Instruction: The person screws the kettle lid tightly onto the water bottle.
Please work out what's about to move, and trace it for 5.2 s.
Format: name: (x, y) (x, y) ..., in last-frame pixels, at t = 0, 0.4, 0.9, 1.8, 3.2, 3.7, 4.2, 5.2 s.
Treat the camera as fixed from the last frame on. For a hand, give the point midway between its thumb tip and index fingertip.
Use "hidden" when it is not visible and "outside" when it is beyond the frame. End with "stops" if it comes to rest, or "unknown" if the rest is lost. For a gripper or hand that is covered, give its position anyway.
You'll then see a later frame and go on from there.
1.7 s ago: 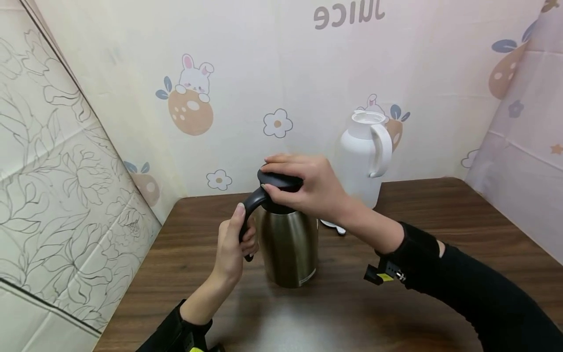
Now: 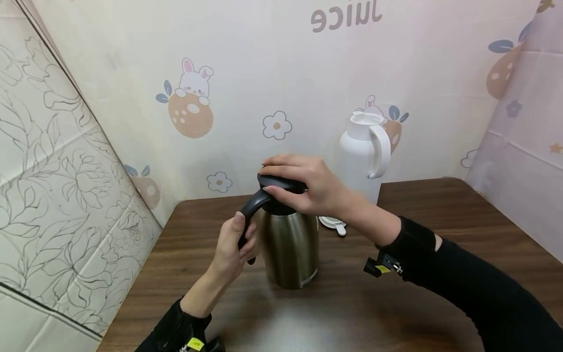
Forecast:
black thermos lid: (282, 183) (282, 181) (281, 180) (278, 186) (278, 183) (273, 184) (270, 184) (265, 184)
right hand: (272, 182) (274, 183) (269, 183) (263, 189) stops

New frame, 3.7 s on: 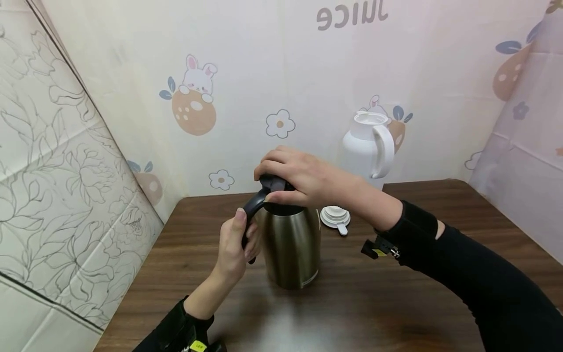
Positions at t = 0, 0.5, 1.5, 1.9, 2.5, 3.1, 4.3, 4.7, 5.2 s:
stainless steel thermos jug with black handle: (290, 241) (290, 240) (293, 241) (291, 243) (286, 240) (292, 238) (275, 200) (266, 184) (255, 177)
black thermos lid: (277, 183) (274, 182) (269, 183) (265, 182) (276, 178) (281, 174) (258, 147) (250, 134) (242, 130)
left hand: (254, 225) (252, 225) (253, 225) (255, 226) (255, 224) (260, 230) (269, 194) (261, 170) (245, 164)
right hand: (268, 189) (265, 188) (266, 186) (265, 184) (282, 182) (297, 185) (332, 187) (356, 178) (375, 162)

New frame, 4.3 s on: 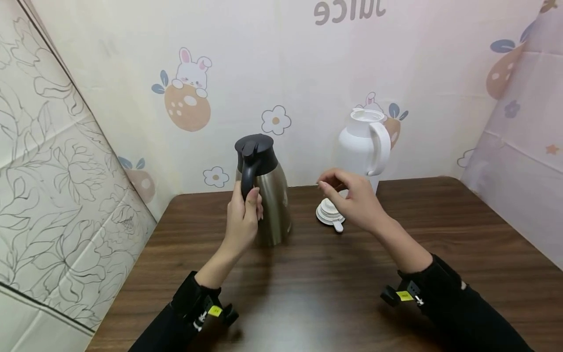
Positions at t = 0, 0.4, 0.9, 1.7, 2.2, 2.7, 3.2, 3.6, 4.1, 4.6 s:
stainless steel thermos jug with black handle: (272, 198) (262, 182) (251, 175) stops
black thermos lid: (254, 144) (246, 131) (237, 127) stops
white thermos jug: (359, 157) (359, 157) (359, 157) (354, 162) (354, 161) (360, 167) (363, 181) (366, 183) (372, 183) (371, 184)
left hand: (265, 191) (257, 167) (240, 162) (236, 156) (229, 151) (234, 150) (273, 161) (334, 173) (379, 159) (379, 166)
right hand: (328, 185) (352, 176) (372, 160) (395, 143) (387, 148) (389, 151) (371, 164) (388, 158) (419, 149) (422, 148)

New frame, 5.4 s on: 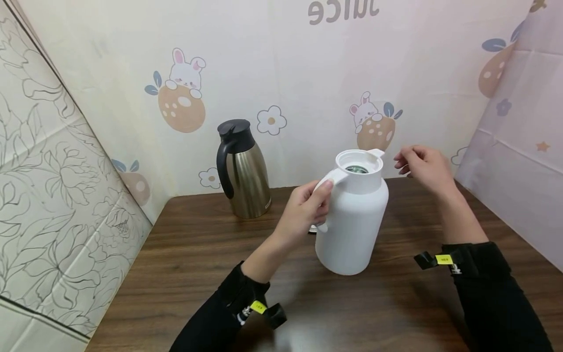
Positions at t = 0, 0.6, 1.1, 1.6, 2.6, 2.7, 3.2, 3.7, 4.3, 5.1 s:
white thermos jug: (353, 215) (312, 232) (274, 228) (258, 225) (258, 224) (258, 224) (259, 225) (258, 225) (261, 224) (274, 224)
white thermos lid: (312, 229) (312, 229) (312, 229) (309, 215) (311, 191) (312, 187) (307, 175) (310, 168) (319, 163) (276, 138)
left hand: (337, 195) (275, 206) (231, 203) (212, 199) (214, 199) (214, 199) (214, 199) (214, 200) (218, 200) (235, 198)
right hand: (411, 152) (389, 165) (364, 180) (334, 201) (319, 191) (320, 187) (333, 163) (337, 159) (349, 146) (312, 125)

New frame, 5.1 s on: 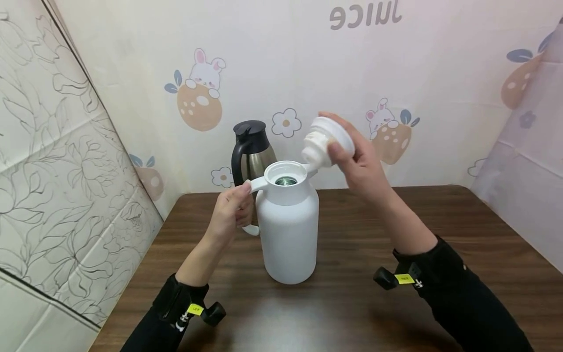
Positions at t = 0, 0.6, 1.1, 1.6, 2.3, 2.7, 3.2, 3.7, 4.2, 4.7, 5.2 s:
white thermos lid: (325, 142) (294, 160) (291, 165) (289, 168) (285, 165) (287, 162) (290, 166) (291, 173) stops
right hand: (333, 129) (287, 163) (284, 168) (283, 173) (277, 168) (277, 166) (291, 170) (284, 173) (303, 169) (295, 172) (296, 177)

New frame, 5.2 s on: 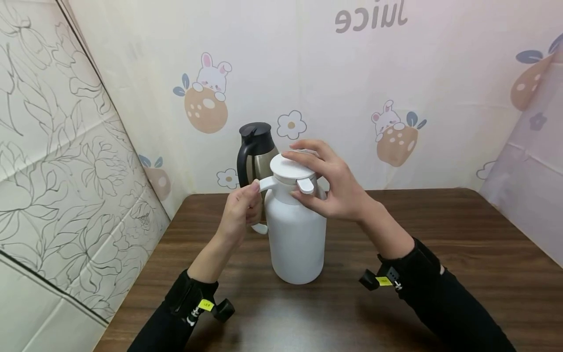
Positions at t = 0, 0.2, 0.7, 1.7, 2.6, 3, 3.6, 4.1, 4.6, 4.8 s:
right hand: (298, 175) (304, 175) (303, 165) (294, 163) (286, 166) (293, 170) (286, 169) (298, 171) (296, 170) (303, 167)

